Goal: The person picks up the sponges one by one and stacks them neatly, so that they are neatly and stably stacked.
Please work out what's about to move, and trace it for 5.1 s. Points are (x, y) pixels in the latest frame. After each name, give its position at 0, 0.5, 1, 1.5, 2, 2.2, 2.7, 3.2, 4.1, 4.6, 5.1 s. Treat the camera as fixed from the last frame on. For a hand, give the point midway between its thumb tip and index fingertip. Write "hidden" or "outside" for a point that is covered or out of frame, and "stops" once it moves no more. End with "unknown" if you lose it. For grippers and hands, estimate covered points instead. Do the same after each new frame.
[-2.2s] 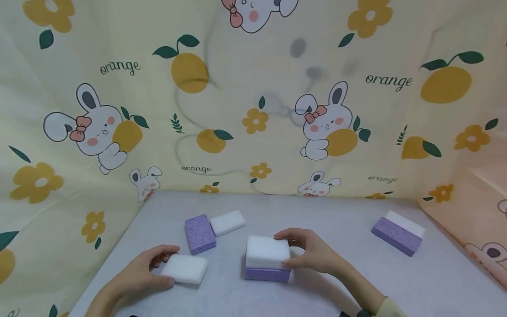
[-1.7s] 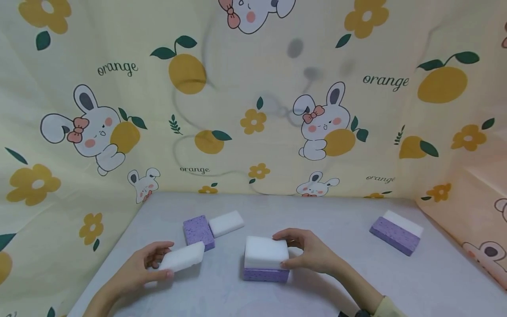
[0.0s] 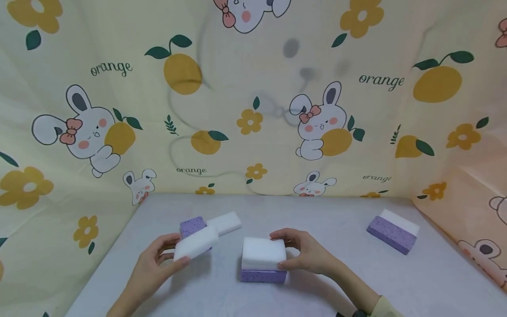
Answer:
white sponge: (196, 244) (222, 244) (255, 240) (265, 245) stops
left hand: (191, 246) (216, 247) (248, 241) (258, 241) stops

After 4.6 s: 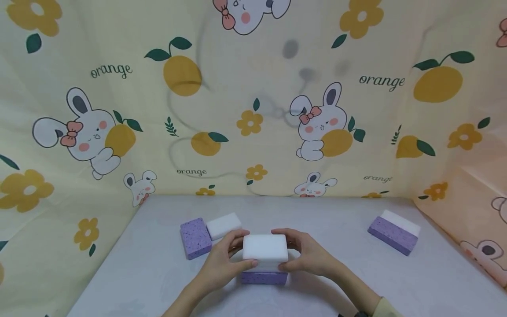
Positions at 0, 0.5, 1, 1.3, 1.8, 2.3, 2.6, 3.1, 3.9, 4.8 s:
right hand: (279, 249) (283, 249) (339, 211) (390, 218) (409, 225) (409, 233) (407, 235) (405, 235) (403, 239) (398, 236)

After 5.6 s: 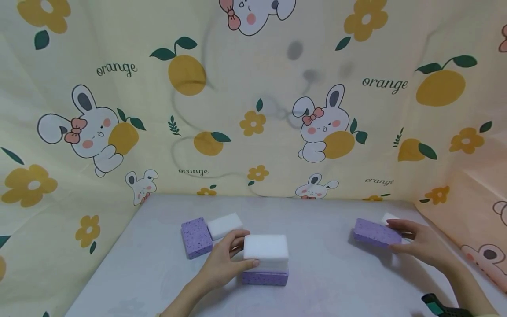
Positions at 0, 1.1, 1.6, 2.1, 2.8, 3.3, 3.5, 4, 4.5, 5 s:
purple sponge: (378, 234) (356, 231) (348, 233) (311, 235) (265, 241) stops
left hand: (259, 245) (259, 246) (259, 246) (259, 246) (259, 245) (259, 245) (259, 245) (259, 245) (217, 227) (194, 226)
right hand: (390, 234) (369, 229) (362, 231) (326, 234) (281, 238) stops

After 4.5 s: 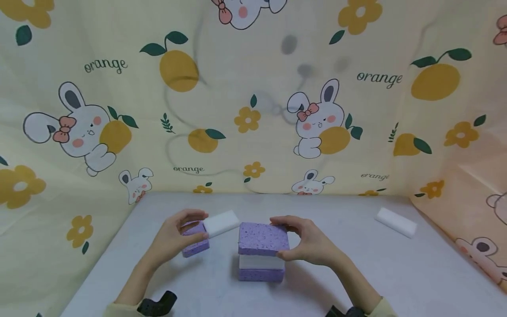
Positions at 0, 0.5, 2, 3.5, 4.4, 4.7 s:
purple sponge: (194, 240) (193, 236) (202, 248) (203, 247) (204, 223) (206, 217)
left hand: (212, 225) (190, 225) (196, 242) (196, 239) (196, 222) (199, 218)

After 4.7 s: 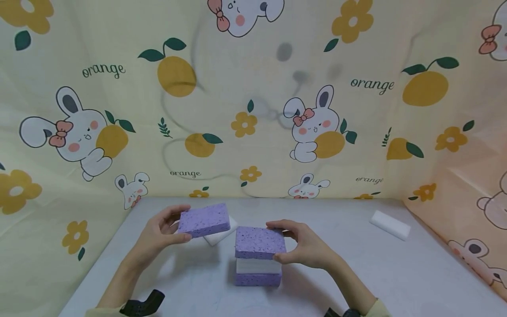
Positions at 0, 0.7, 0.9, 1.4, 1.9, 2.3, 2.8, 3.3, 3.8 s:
purple sponge: (204, 220) (216, 227) (217, 225) (244, 227) (261, 235) stops
left hand: (196, 221) (206, 224) (208, 223) (231, 227) (248, 232) stops

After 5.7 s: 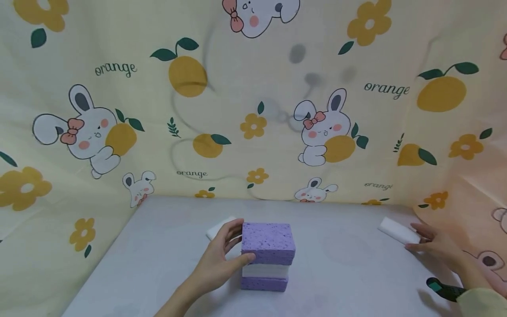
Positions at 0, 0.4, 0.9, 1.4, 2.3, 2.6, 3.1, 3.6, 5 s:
white sponge: hidden (399, 233) (394, 233) (381, 231) (334, 223) (315, 217) (298, 216) (268, 230) (270, 230)

